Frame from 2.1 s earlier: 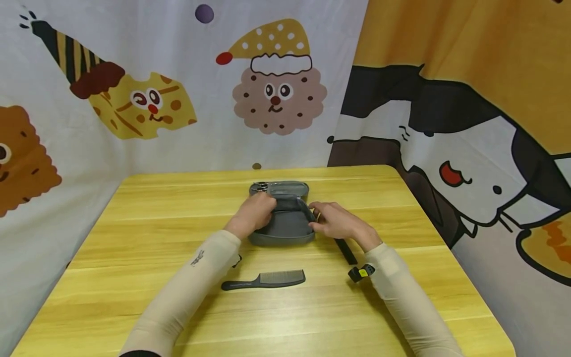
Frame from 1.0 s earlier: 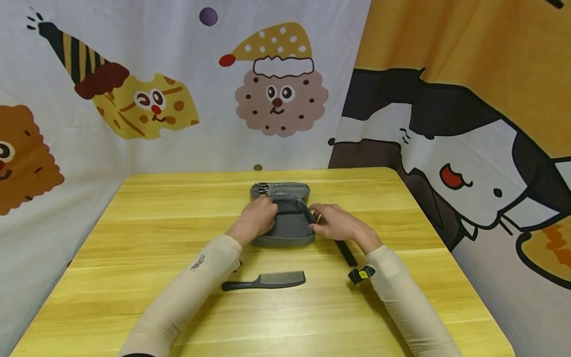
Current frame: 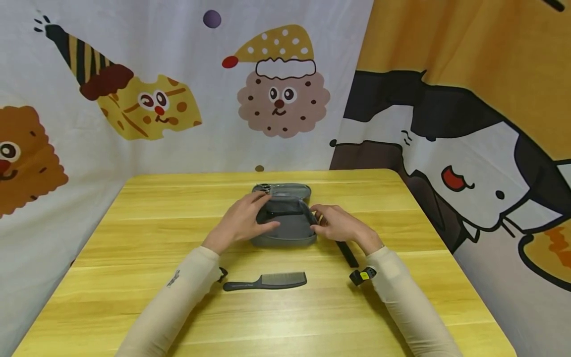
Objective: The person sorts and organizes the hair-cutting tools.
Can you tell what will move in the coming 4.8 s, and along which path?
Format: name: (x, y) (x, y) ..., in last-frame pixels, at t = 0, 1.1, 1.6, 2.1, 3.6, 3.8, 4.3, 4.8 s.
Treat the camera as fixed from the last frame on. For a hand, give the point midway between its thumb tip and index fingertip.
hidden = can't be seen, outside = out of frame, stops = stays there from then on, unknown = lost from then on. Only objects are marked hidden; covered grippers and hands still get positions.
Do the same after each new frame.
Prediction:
black rat-tail comb: (344, 248) (344, 248) (344, 248) (344, 248) (344, 248) (344, 248) (334, 238) (334, 238)
left hand: (275, 210) (267, 218) (267, 219) unknown
right hand: (310, 220) (310, 220) (310, 220) (310, 219) (333, 228) (339, 234) (342, 247) (344, 246)

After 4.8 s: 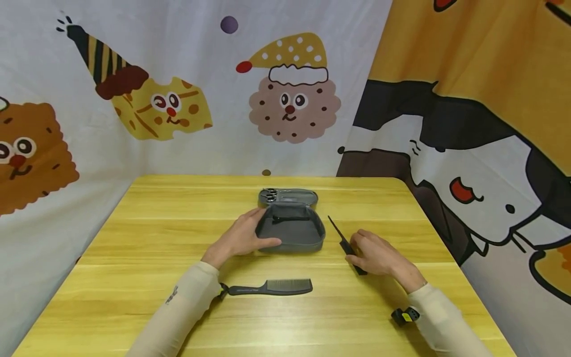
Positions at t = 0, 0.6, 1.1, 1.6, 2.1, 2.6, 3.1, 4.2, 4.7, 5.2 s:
black rat-tail comb: (345, 245) (348, 241) (349, 241) (348, 243) (350, 242) (360, 227) (353, 216) (311, 202) stops
right hand: (350, 253) (358, 253) (359, 252) (358, 251) (359, 253) (370, 242) (362, 228) (322, 216) stops

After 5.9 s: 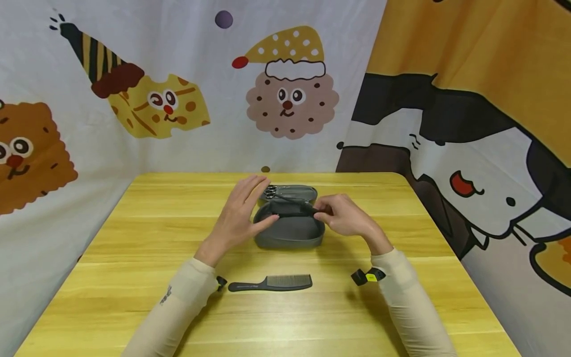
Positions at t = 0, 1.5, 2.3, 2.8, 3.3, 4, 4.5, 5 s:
black rat-tail comb: (301, 204) (294, 216) (293, 218) (293, 218) (292, 218) (289, 214) stops
left hand: (275, 200) (281, 216) (281, 218) (280, 218) (279, 217) (272, 217) (265, 214) (254, 212)
right hand: (315, 217) (309, 225) (308, 228) (308, 227) (303, 224) (301, 211) (302, 202) (313, 202)

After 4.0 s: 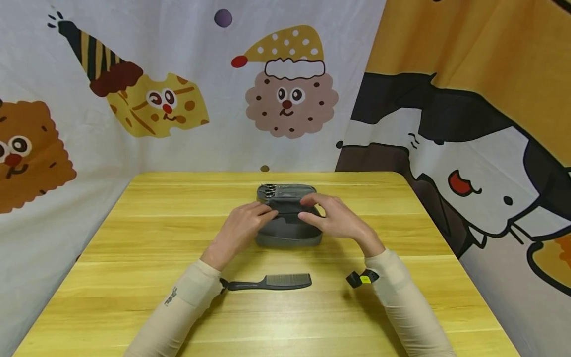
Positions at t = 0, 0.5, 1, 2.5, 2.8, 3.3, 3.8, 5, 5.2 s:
left hand: (272, 216) (264, 214) (253, 211) (257, 214) (260, 213) (262, 220) (265, 220) (269, 222) (271, 222)
right hand: (300, 210) (302, 201) (312, 201) (320, 222) stops

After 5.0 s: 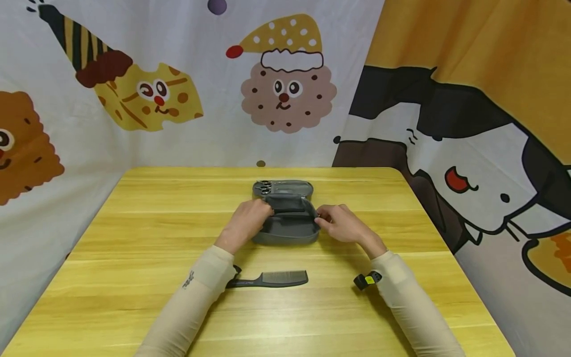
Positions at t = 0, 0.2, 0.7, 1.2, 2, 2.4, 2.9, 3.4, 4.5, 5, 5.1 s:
left hand: (265, 219) (267, 218) (270, 215) (269, 213) (273, 224) (280, 220) (280, 220) (276, 223) (260, 260) (256, 282) (254, 285)

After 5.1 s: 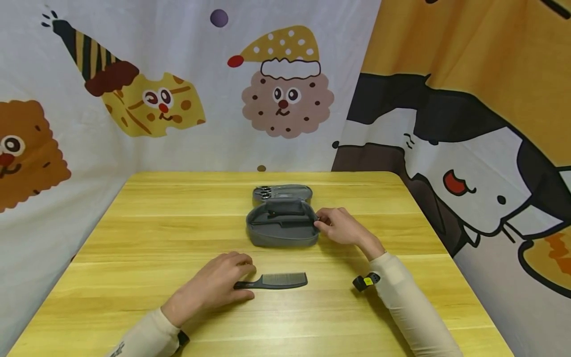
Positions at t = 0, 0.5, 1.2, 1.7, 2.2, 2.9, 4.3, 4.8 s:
dark comb with rounded handle: (266, 283) (266, 282) (265, 280) (264, 279) (272, 261) (284, 221) (286, 213) (285, 213)
left hand: (254, 286) (250, 288) (250, 286) (244, 283) (253, 265) (267, 226) (269, 220) (268, 221)
right hand: (316, 223) (316, 223) (316, 222) (316, 222) (316, 222) (317, 223) (320, 202) (328, 189)

